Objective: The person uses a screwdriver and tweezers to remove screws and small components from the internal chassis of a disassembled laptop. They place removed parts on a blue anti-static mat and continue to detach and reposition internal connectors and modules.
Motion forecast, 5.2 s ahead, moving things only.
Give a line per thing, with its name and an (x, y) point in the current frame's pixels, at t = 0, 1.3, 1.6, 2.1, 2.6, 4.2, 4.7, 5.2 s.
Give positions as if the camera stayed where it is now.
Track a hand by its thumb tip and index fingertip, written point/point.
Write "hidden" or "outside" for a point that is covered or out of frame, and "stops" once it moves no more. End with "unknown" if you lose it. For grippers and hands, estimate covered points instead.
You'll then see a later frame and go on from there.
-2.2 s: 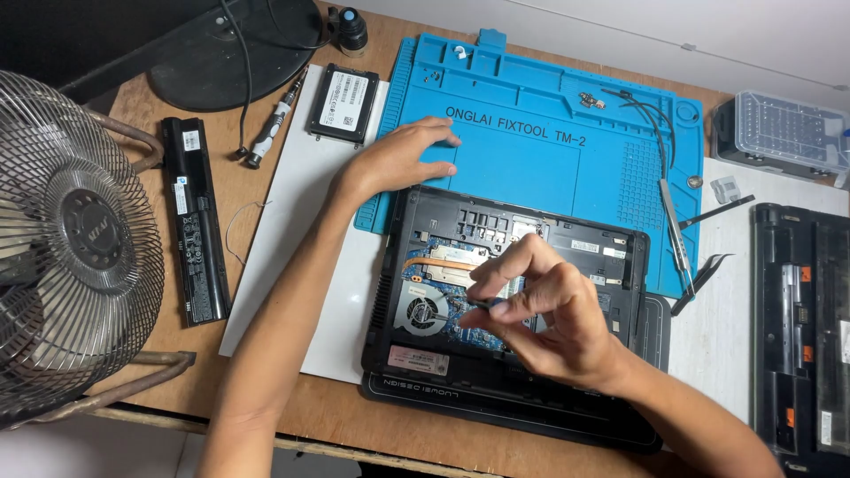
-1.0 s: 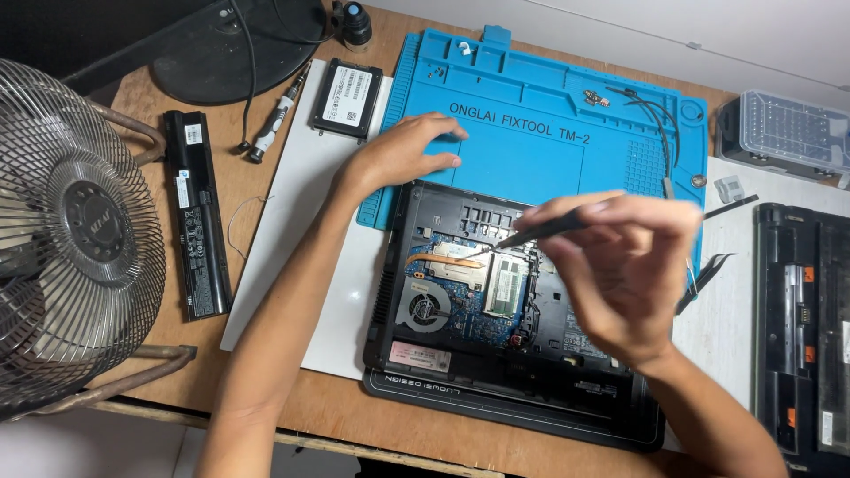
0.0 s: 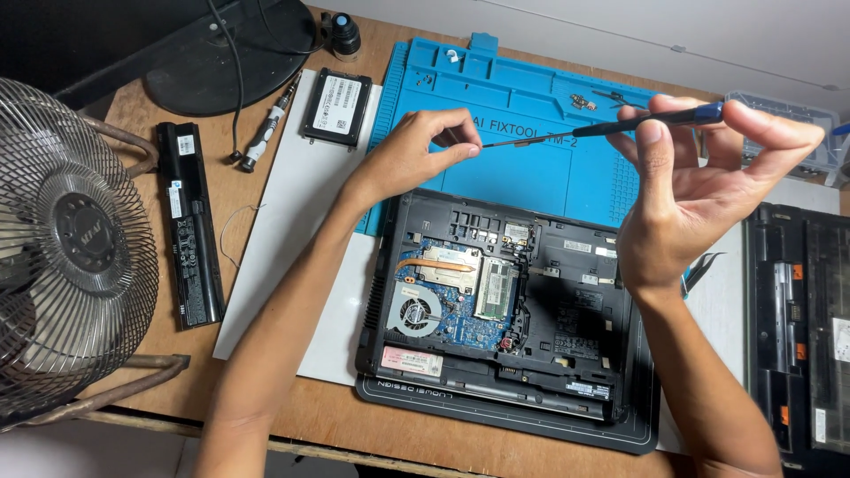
blue and black precision screwdriver: (600, 129) (710, 116) (706, 123) (663, 157) (706, 144) (676, 148) (625, 146) (590, 145)
left hand: (480, 148)/(476, 155) (442, 94)/(438, 98) (448, 96)/(444, 94) (444, 130)/(443, 108) (433, 173)/(438, 147) (424, 163)/(433, 149) (432, 176)/(430, 162) (431, 191)/(424, 178)
right hand: (654, 118)/(733, 124) (794, 110)/(815, 97) (789, 117)/(811, 103) (699, 109)/(803, 104) (772, 85)/(826, 74) (697, 124)/(709, 120) (628, 130)/(642, 127) (582, 148)/(588, 139)

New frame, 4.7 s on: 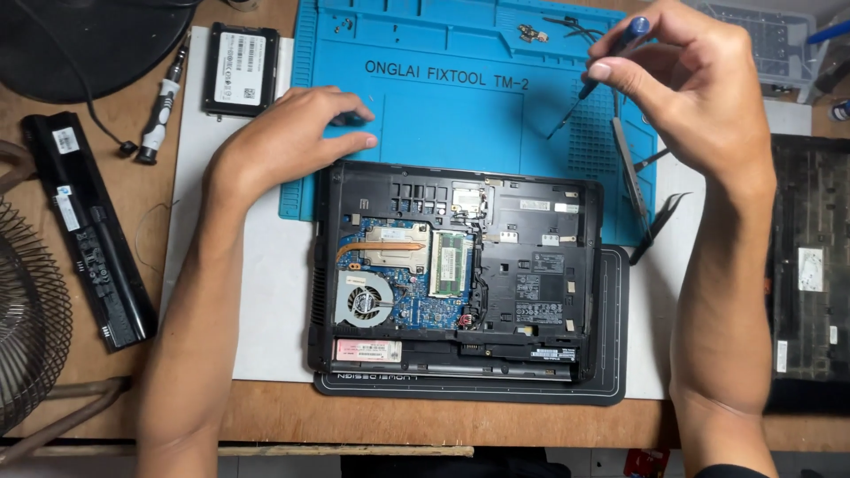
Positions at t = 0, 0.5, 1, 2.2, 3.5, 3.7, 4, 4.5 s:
blue and black precision screwdriver: (591, 84) (549, 88) (544, 106) (477, 149) (498, 162) stops
left hand: (373, 144)/(371, 125) (376, 160)/(368, 145) (379, 160)/(371, 146) (400, 165)/(399, 145) (477, 187)/(489, 193) (479, 185)/(481, 198) (478, 186)/(477, 200) (481, 185)/(493, 195)
right hand: (593, 63)/(610, 57) (540, 93)/(546, 80) (547, 91)/(583, 23) (480, 163)/(522, 108) (485, 181)/(544, 154) (486, 180)/(545, 153) (486, 181)/(544, 153) (485, 189)/(548, 152)

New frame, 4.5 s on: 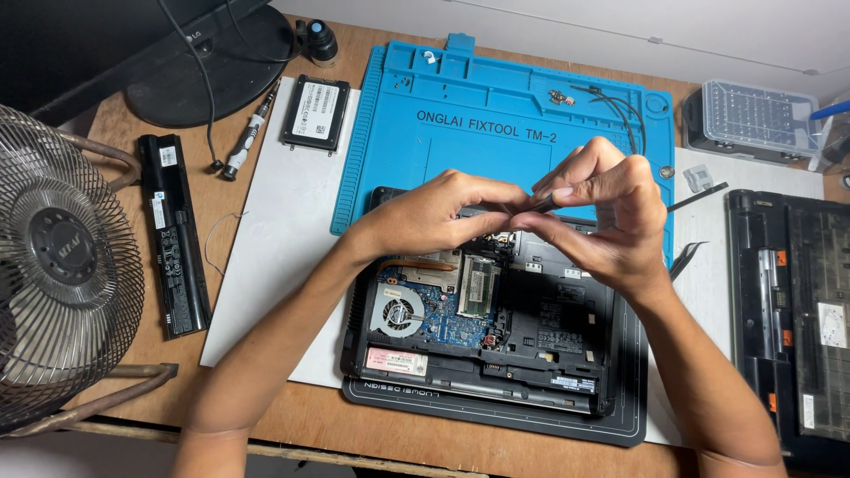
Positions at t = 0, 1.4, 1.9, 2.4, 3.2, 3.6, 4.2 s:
blue and black precision screwdriver: (534, 206) (537, 200) (527, 198) (527, 196) (512, 201) (541, 193) (573, 180)
tiny dark screw: hidden hidden hidden hidden (487, 232) (486, 229) (492, 214)
left hand: (515, 222)/(525, 232) (534, 240)/(526, 222) (524, 231)/(534, 218) (519, 223)/(538, 205) (517, 258)/(512, 214) (487, 241)/(491, 223) (488, 224)/(484, 218)
right hand: (519, 225)/(573, 197) (534, 212)/(572, 196) (537, 206)/(567, 189) (536, 202)/(562, 180) (521, 210)/(546, 178) (561, 188)/(627, 150) (600, 167)/(694, 140)

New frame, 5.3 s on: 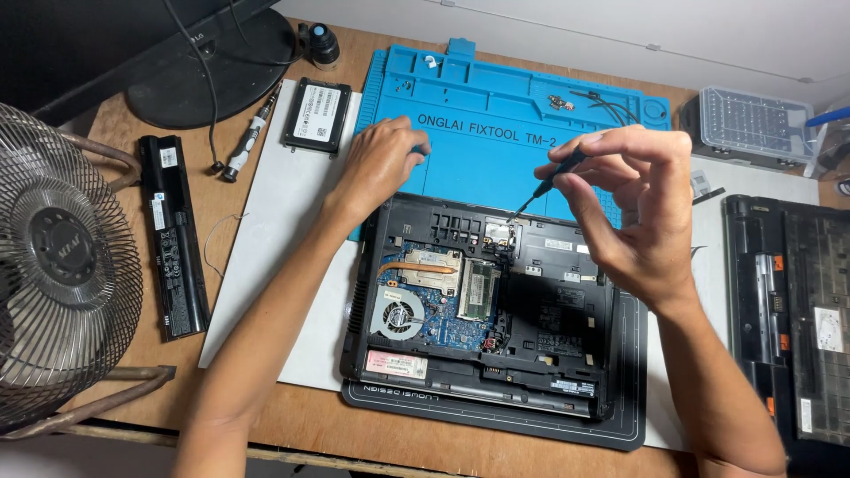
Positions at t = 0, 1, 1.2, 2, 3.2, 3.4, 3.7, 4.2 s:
blue and black precision screwdriver: (547, 185) (556, 185) (557, 185) (560, 190) (540, 202) (541, 203) (546, 201) (549, 202)
right hand: (564, 182)/(597, 149) (574, 177)/(615, 146) (576, 177)/(618, 146) (577, 177)/(628, 145) (544, 197)/(587, 168) (545, 197)/(587, 169) (550, 198)/(594, 165) (553, 197)/(601, 164)

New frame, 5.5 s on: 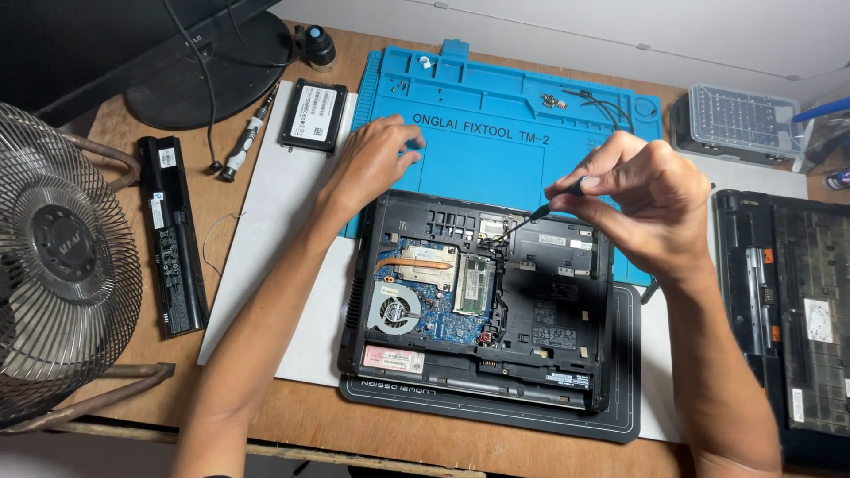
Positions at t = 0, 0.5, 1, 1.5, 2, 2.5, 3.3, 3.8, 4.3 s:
blue and black precision screwdriver: (542, 211) (543, 205) (545, 210) (538, 205) (534, 205) (566, 185) (624, 138) stops
left hand: (418, 159)/(421, 148) (419, 159)/(421, 149) (414, 115)/(415, 166) (415, 147)/(441, 111) (478, 190)/(492, 185) (487, 223)/(496, 208) (417, 158)/(420, 153) (417, 159)/(414, 159) (417, 155)/(414, 158)
right hand: (563, 208)/(599, 195) (569, 202)/(597, 180) (547, 214)/(589, 185) (560, 196)/(584, 177) (555, 201)/(576, 176) (589, 168)/(648, 142) (640, 85)/(671, 62) (629, 89)/(660, 70) (634, 88)/(665, 68)

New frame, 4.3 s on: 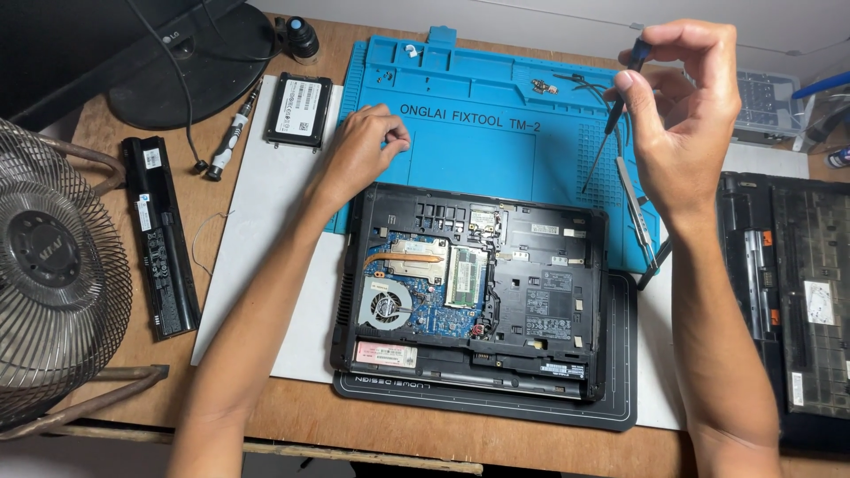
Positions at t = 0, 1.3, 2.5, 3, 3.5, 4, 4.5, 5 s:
blue and black precision screwdriver: (615, 114) (620, 113) (571, 159) stops
silver straight tweezers: (634, 210) (634, 210) (634, 210) (651, 190) (631, 219) (559, 243) (538, 271) (541, 270)
left hand: (407, 144)/(404, 147) (383, 75)/(383, 74) (506, 210)/(509, 200) (480, 206)/(491, 197) (478, 221)/(489, 198) (480, 224)/(487, 200) stops
right hand: (623, 64)/(654, 42) (634, 59)/(669, 38) (616, 160)/(612, 149) (645, 209)/(651, 187) (618, 219)/(633, 212) (594, 285)/(551, 243) (540, 278)/(536, 269) (539, 277)/(536, 270)

